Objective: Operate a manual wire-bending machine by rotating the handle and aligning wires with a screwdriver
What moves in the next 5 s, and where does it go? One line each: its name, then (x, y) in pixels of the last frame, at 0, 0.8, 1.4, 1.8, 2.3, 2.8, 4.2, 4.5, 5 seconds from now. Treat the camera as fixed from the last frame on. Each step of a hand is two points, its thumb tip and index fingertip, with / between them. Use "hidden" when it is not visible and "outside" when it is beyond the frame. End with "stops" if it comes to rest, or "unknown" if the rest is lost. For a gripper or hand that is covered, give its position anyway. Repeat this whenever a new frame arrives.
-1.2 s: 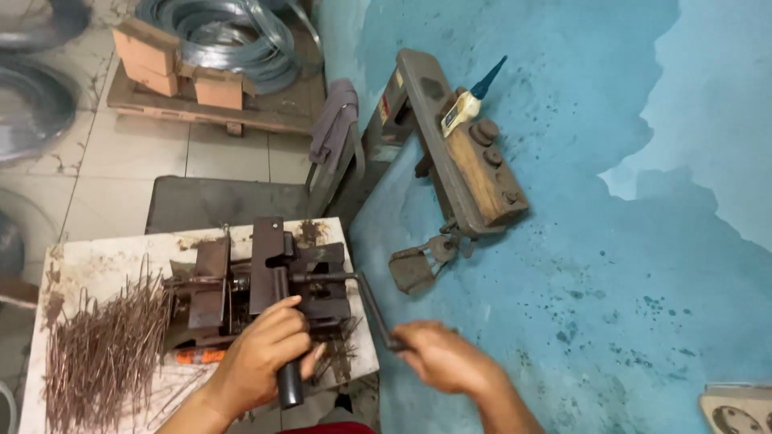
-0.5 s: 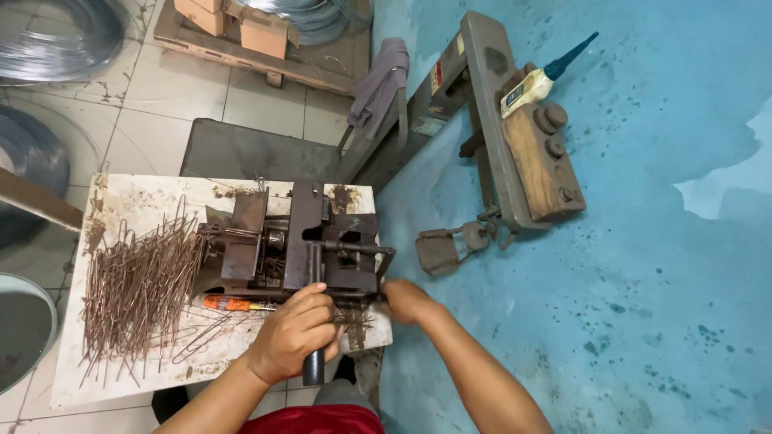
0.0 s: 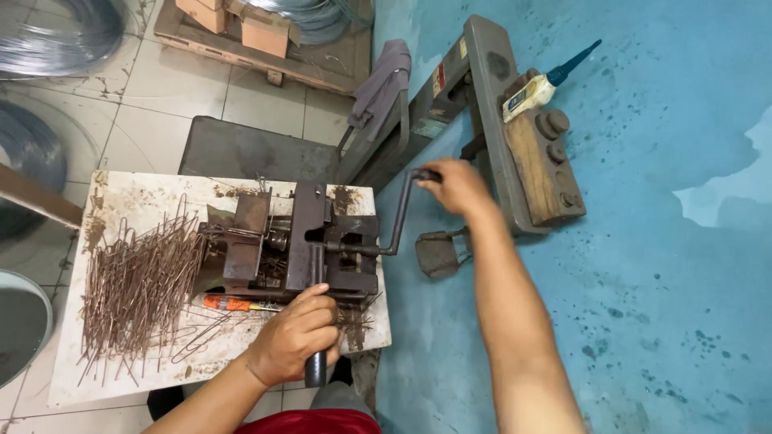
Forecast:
metal crank handle: (401, 215) (401, 213) (407, 246) (383, 252) (420, 258) (395, 212) (405, 280) (402, 281) (398, 274)
black clamp lever with round handle: (316, 293) (317, 289) (313, 286) (316, 290) (321, 289) (318, 288) (327, 111) (321, 105) (324, 100)
left hand: (339, 335)/(329, 342) (342, 334)/(327, 338) (342, 335)/(327, 338) (343, 334)/(330, 337) (345, 337)/(333, 340) (342, 335)/(329, 339) (357, 90)/(333, 75) (340, 93)/(325, 64) (278, 204)/(285, 192)
right hand: (416, 192)/(419, 177) (415, 190)/(417, 175) (448, 264)/(443, 249) (381, 265)/(384, 260) (453, 279)/(448, 261) (404, 186)/(411, 171) (382, 304)/(388, 312) (380, 300)/(391, 316) (375, 303)/(389, 287)

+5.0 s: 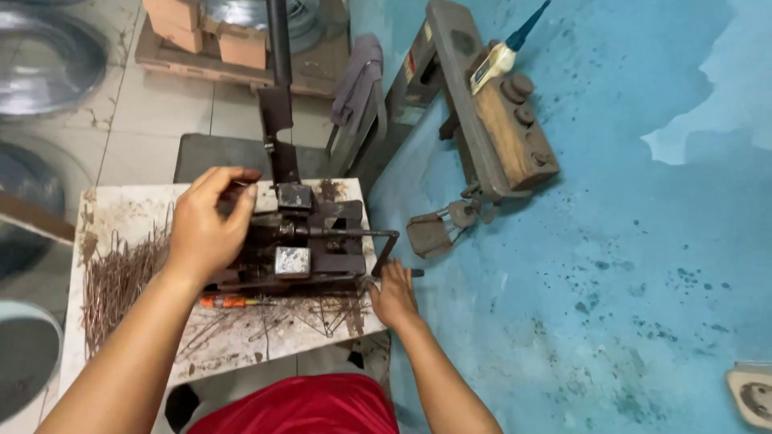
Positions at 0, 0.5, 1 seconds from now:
metal crank handle: (386, 253) (382, 237) (382, 237)
left hand: (249, 189)/(254, 176) (204, 344)/(205, 327) (205, 328)/(213, 321)
right hand: (369, 285)/(381, 269) (277, 336)/(278, 331) (284, 332)/(282, 329)

